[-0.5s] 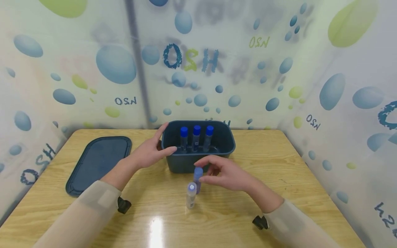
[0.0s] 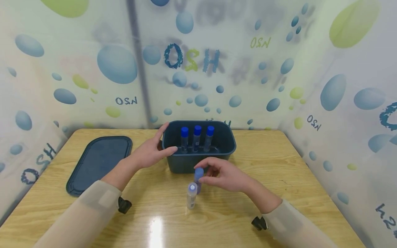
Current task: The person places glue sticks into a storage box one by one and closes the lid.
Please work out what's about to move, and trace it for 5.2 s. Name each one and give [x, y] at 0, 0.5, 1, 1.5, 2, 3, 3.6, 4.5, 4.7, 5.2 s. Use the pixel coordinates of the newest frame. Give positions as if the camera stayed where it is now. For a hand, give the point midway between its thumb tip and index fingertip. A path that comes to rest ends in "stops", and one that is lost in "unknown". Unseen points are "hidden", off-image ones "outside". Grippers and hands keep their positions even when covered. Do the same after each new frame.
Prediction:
light blue glue stick: [198, 180] [202, 184] [211, 185] [218, 186] [219, 170] [208, 135] [203, 133] [188, 140] [186, 140] [185, 143]
right hand: [195, 175] [200, 177] [210, 180] [218, 179] [219, 162] [208, 124] [200, 124] [184, 133] [182, 134] [182, 139]

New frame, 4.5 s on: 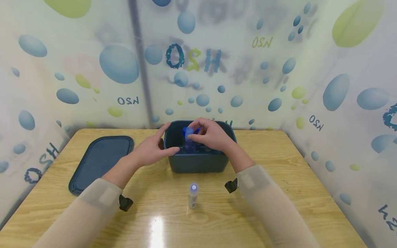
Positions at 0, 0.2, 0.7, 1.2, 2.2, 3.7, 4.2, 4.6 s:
right hand: [186, 133] [183, 134] [183, 139] [183, 142] [181, 142] [201, 156] [215, 175] [210, 183]

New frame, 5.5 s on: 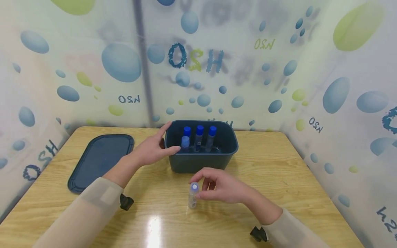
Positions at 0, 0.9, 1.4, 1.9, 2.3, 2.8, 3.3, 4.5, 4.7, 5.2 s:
white glue stick with pale cap: [194, 195] [200, 192] [213, 179] [221, 169] [222, 162] [221, 149] [219, 137] [207, 137] [205, 138] [203, 141]
right hand: [190, 190] [196, 186] [210, 175] [220, 164] [221, 157] [221, 142] [219, 129] [204, 129] [202, 130] [199, 135]

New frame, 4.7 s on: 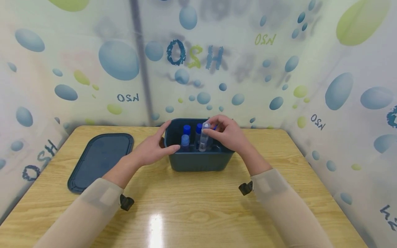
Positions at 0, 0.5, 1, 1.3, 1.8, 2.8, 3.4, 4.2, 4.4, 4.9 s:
white glue stick with pale cap: [205, 136] [203, 140] [201, 142] stops
right hand: [202, 129] [199, 134] [198, 139] [197, 139] [197, 141] [197, 139] [197, 136] [219, 130] [228, 133] [231, 138]

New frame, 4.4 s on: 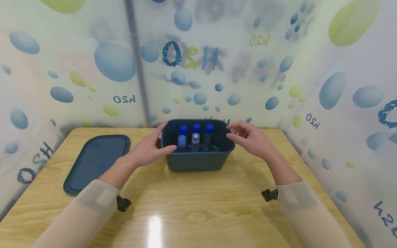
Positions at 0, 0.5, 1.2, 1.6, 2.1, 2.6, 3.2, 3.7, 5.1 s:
left hand: [168, 134] [168, 134] [168, 134] [156, 129] [119, 155] [79, 163] [81, 168] [80, 173] [76, 167]

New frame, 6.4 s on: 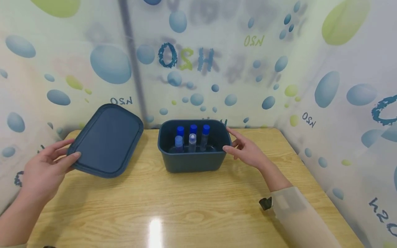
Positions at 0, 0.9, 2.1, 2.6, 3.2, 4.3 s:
dark blue storage box lid: [106, 141] [139, 112] [184, 108] [188, 111] [190, 117] [194, 128]
left hand: [76, 145] [108, 114] [159, 105] [164, 109] [160, 117] [158, 129]
right hand: [221, 138] [222, 137] [219, 110] [217, 109] [221, 118] [223, 129]

